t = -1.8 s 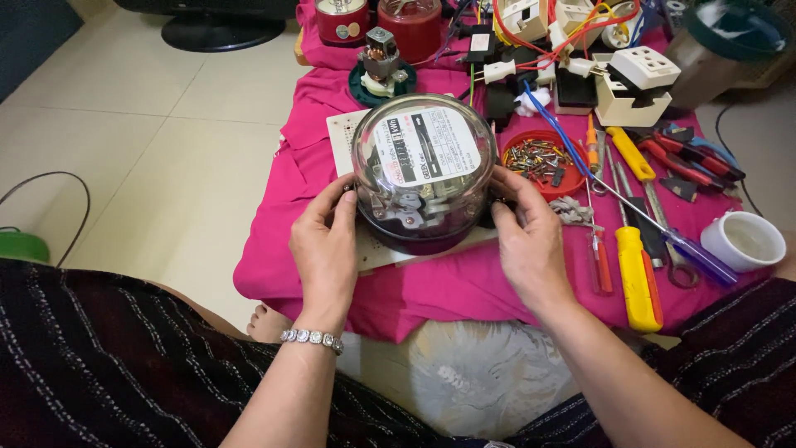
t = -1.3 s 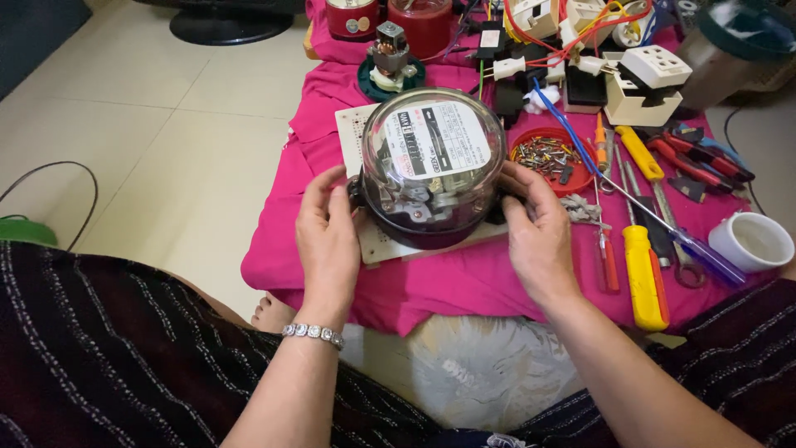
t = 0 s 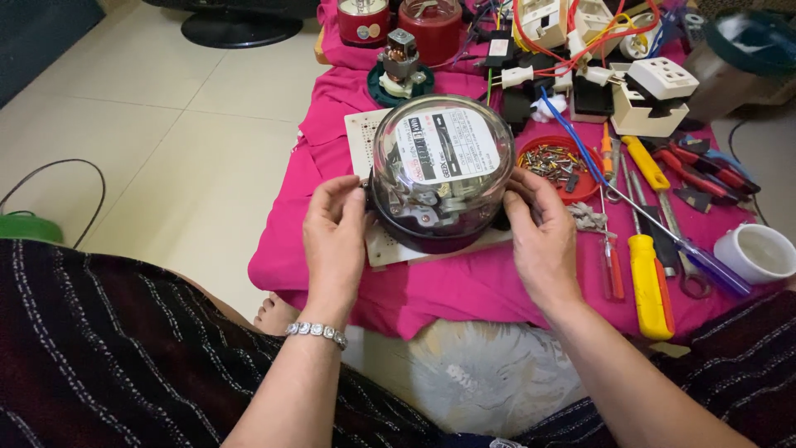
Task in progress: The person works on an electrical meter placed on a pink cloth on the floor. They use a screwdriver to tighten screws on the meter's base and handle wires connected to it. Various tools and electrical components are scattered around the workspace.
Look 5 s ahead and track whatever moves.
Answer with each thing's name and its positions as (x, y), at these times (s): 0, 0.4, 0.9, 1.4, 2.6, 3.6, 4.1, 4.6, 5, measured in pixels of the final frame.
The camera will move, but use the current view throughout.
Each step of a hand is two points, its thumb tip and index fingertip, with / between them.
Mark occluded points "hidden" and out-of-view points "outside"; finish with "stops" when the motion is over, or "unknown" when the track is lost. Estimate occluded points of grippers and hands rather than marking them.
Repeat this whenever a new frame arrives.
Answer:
right hand: (507, 198)/(505, 168) (505, 198)/(504, 170) (509, 196)/(508, 169) (511, 197)/(507, 171) (515, 196)/(510, 171) (512, 167)/(506, 156) (524, 160)/(518, 146) (534, 157)/(531, 146) (521, 154)/(520, 152)

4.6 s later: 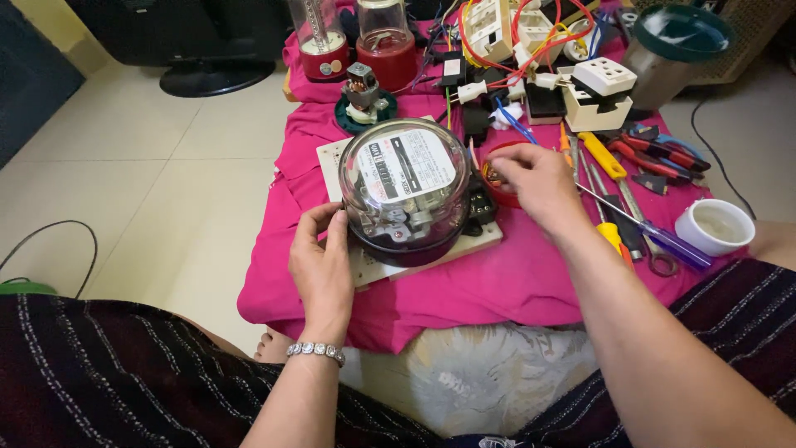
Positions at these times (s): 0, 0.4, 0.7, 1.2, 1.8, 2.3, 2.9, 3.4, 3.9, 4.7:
right hand: (498, 165)/(493, 155) (484, 163)/(484, 162) (478, 174)/(479, 169) (494, 174)/(489, 167) (475, 186)/(469, 174) (480, 179)/(474, 165) (474, 176)/(470, 165) (476, 176)/(470, 167) (469, 176)/(468, 169) (477, 177)/(470, 170)

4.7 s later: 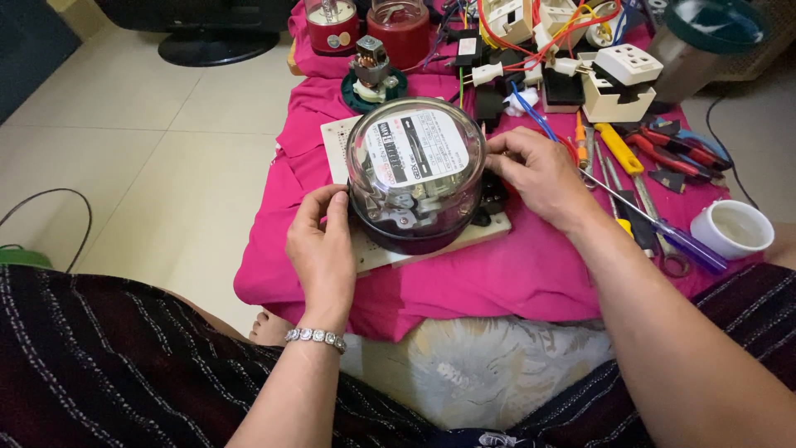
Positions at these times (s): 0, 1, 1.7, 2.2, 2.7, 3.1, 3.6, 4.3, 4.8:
right hand: (489, 164)/(483, 156) (486, 170)/(480, 158) (485, 171)/(479, 153) (483, 171)/(481, 139) (489, 168)/(481, 151) (490, 164)/(483, 155) (488, 162)/(485, 156) (488, 160)/(484, 153) (487, 155)/(487, 170)

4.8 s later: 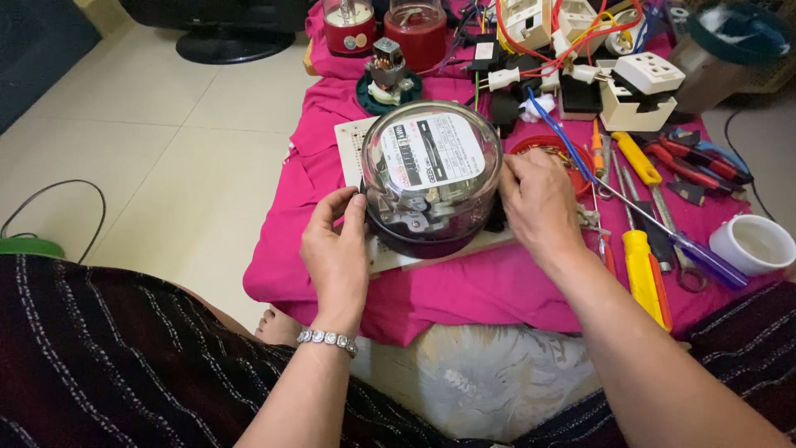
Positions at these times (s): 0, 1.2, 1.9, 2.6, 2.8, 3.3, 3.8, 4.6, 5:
right hand: (501, 163)/(500, 177) (525, 177)/(518, 166) (518, 184)/(512, 174) (518, 183)/(512, 173) (518, 184)/(513, 174) (507, 183)/(502, 169) (503, 185)/(500, 167) stops

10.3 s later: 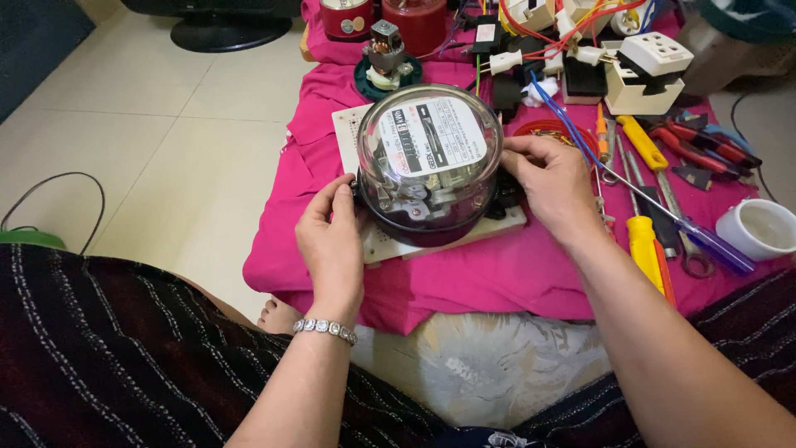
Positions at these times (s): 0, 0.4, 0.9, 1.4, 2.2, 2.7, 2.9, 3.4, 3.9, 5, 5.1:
small red-handled screwdriver: (609, 231) (609, 231) hidden hidden (600, 235) (652, 136) (679, 81) (699, 10) outside outside outside
left hand: (350, 191)/(357, 176) (351, 193)/(357, 177) (347, 191)/(354, 175) (350, 190)/(356, 173) (354, 190)/(357, 180) (350, 188)/(354, 176) (358, 180)/(345, 159) (438, 223)/(361, 158) (433, 230)/(358, 165) (479, 87)/(486, 49) (493, 89)/(502, 60)
right hand: (498, 161)/(494, 148) (501, 154)/(495, 146) (505, 163)/(502, 145) (502, 165)/(498, 147) (593, 232)/(623, 228) (677, 113)/(633, 133) (657, 86)/(641, 89) (669, 4)/(643, 9) outside/(591, 3) outside/(549, 7) outside/(552, 7)

